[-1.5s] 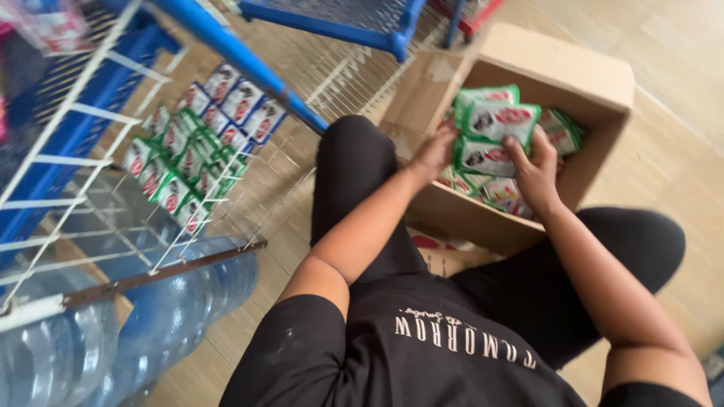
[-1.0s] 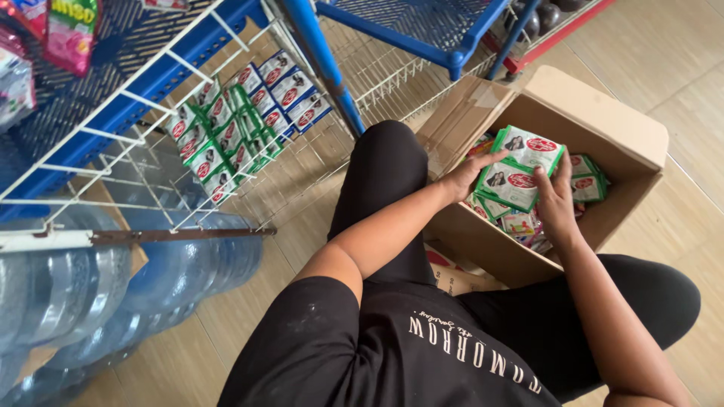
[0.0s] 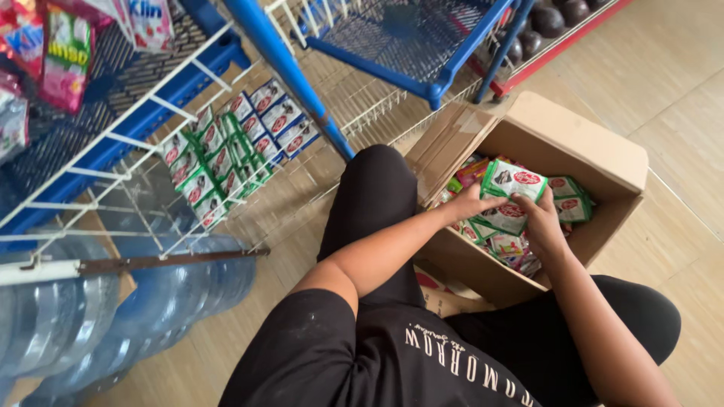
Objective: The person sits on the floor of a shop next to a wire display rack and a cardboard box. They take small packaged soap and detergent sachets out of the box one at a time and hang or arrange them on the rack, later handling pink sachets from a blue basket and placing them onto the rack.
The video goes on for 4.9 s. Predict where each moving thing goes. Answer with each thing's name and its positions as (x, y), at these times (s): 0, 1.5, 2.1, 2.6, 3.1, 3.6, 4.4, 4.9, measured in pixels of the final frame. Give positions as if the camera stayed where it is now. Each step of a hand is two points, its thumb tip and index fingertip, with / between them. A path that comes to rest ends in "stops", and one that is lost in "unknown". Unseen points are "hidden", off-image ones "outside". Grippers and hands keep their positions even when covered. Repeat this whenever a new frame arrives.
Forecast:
green Lifebuoy sachet strip: (509, 198) (221, 168) (213, 176) stops
green Lifebuoy sachet strip: (569, 200) (569, 200) (569, 200) (569, 200) hidden hidden (505, 180) (414, 164)
left hand: (514, 198)/(515, 185) (213, 153)/(186, 140) (505, 249)/(525, 225) (481, 192)/(482, 168) (480, 207)/(485, 183) (471, 211)/(477, 188) (496, 197)/(486, 172) (397, 185)/(391, 168)
right hand: (516, 194)/(526, 177) (529, 194)/(526, 175) (524, 200)/(526, 177) (539, 206)/(547, 182) unknown

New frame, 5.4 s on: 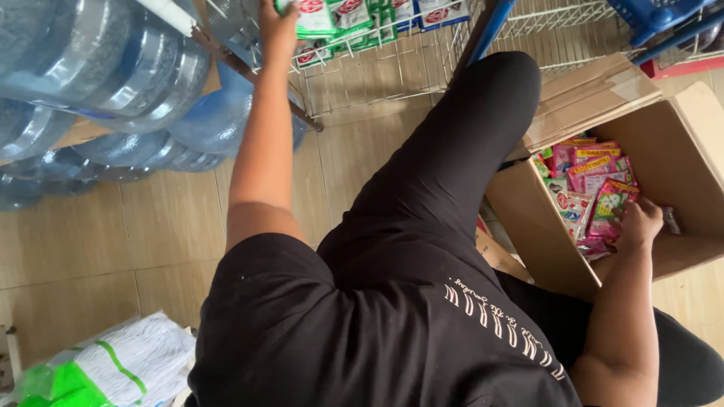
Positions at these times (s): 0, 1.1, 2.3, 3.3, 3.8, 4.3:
green Lifebuoy sachet strip: (310, 18) (276, 37) stops
green Lifebuoy sachet strip: (552, 202) (552, 202) (532, 178) (587, 161) (621, 212) (596, 202)
left hand: outside (544, 173)/(573, 157) (569, 141)/(580, 132) (571, 158)/(569, 134) (574, 208)/(581, 202) (576, 193)/(589, 182)
right hand: (625, 185)/(633, 176) (612, 208)/(634, 205) (519, 183)/(539, 172) unknown

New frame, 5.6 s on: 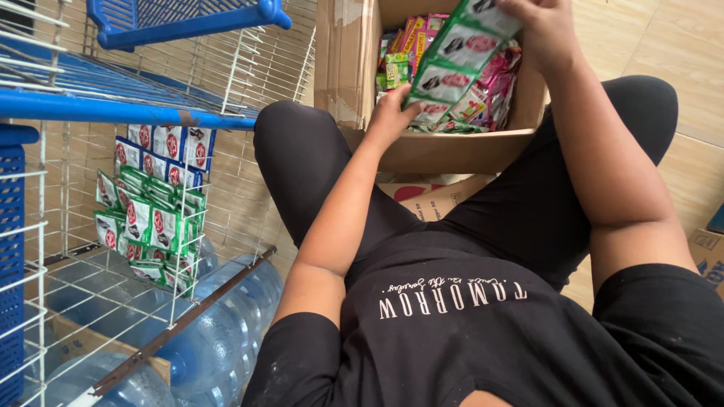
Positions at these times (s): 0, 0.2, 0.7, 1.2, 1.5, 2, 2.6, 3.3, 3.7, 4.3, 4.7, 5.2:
green Lifebuoy sachet strip: (455, 59) (442, 62) (405, 76) (413, 60) (412, 64) (417, 71) (418, 86) (409, 78) (421, 65) (424, 59) (421, 60) (416, 61)
left hand: (425, 101)/(421, 88) (421, 92)/(419, 90) (373, 68)/(390, 59) (398, 75)/(400, 56) (409, 78)/(395, 57) (415, 84)/(406, 70) (400, 75)/(405, 78) (359, 66)/(382, 59) (376, 70)/(399, 64) (401, 81)/(405, 66) (401, 78)/(404, 65) (398, 78)/(399, 70)
right hand: (503, 0)/outside (495, 2)/outside (417, 107)/(404, 97) (432, 62)/(429, 51) (427, 71)/(422, 56) (427, 71)/(432, 61) (420, 89)/(419, 64) (418, 101)/(415, 78) (424, 70)/(430, 47) (434, 54)/(435, 29) (429, 68)/(431, 32) (430, 67)/(426, 50)

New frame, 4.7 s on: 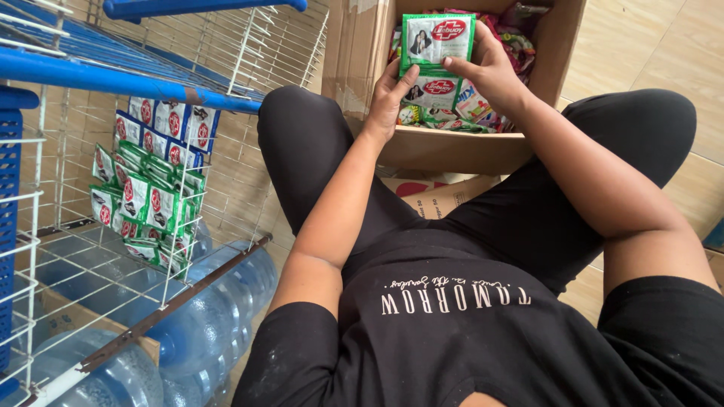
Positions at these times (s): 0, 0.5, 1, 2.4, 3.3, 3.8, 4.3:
green Lifebuoy sachet strip: (436, 54) (431, 55) (434, 51) (273, 134) (419, 79) (165, 198) (149, 222)
left hand: (414, 72)/(418, 58) (411, 71)/(413, 63) (415, 70)/(416, 57) (282, 140)/(275, 127) (405, 80)/(409, 68) (144, 191)/(142, 188) (137, 200)/(96, 217)
right hand: (444, 63)/(449, 25) (446, 62)/(443, 44) (449, 59)/(444, 46) (470, 26)/(462, 9) (452, 67)/(448, 57) (470, 35)/(465, 19) (465, 43)/(460, 28)

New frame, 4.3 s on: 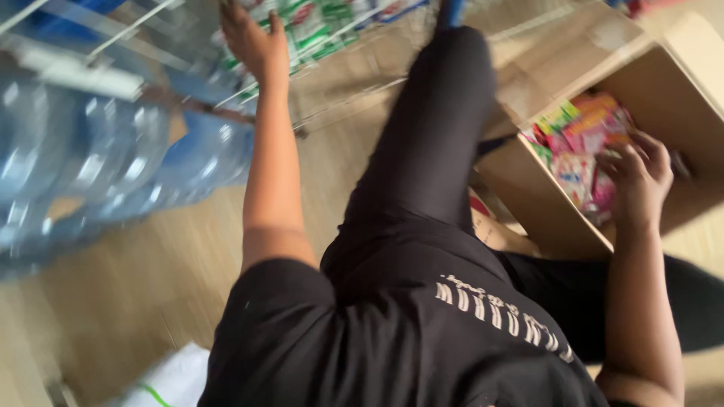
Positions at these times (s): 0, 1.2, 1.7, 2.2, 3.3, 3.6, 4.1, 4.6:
green Lifebuoy sachet strip: (541, 184) (541, 184) (529, 184) (549, 175) (613, 139) (623, 128) (652, 149) (686, 168)
left hand: (276, 1)/outside (584, 121)/(576, 113) (582, 125)/(575, 116) (582, 133)/(576, 122) (603, 102)/(614, 101) (602, 110)/(611, 105) (605, 148)/(615, 139) (576, 184)/(585, 179)
right hand: (628, 148)/(633, 135) (544, 186)/(555, 179) (520, 212)/(529, 216) (552, 186)/(558, 189) (607, 168)/(603, 164) (613, 160)/(616, 150) (638, 160)/(638, 151) (723, 174)/outside

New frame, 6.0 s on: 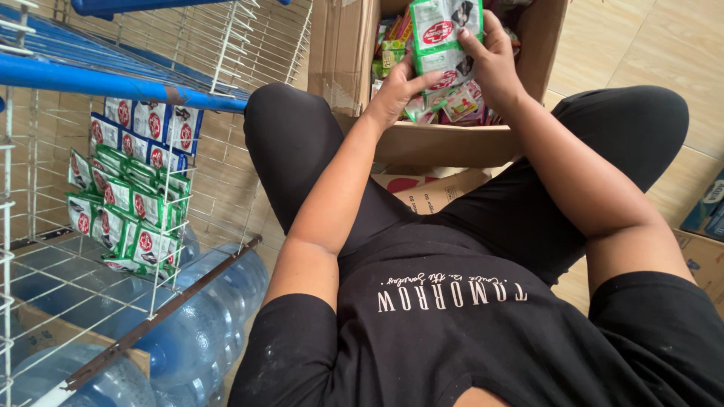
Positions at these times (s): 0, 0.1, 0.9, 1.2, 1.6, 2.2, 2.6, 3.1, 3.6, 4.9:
green Lifebuoy sachet strip: (446, 43) (445, 43) (434, 51) (436, 53) (451, 41) (427, 54) (437, 52) (434, 60) (446, 56) (437, 57)
left hand: (437, 72)/(439, 51) (436, 69)/(438, 51) (424, 54)/(423, 39) (424, 48)/(422, 37) (396, 42)/(434, 55) (386, 39)/(411, 33) (428, 77)/(434, 59) (403, 49)/(424, 50) (414, 53)/(418, 35) (442, 76)/(419, 37)
right hand: (461, 32)/(460, 16) (462, 37)/(462, 14) (472, 28)/outside (438, 71)/(447, 35) (450, 64)/(468, 18) (430, 78)/(444, 41) (436, 92)/(448, 20) (434, 85)/(439, 45) (439, 80)/(442, 53) (438, 79)/(446, 45)

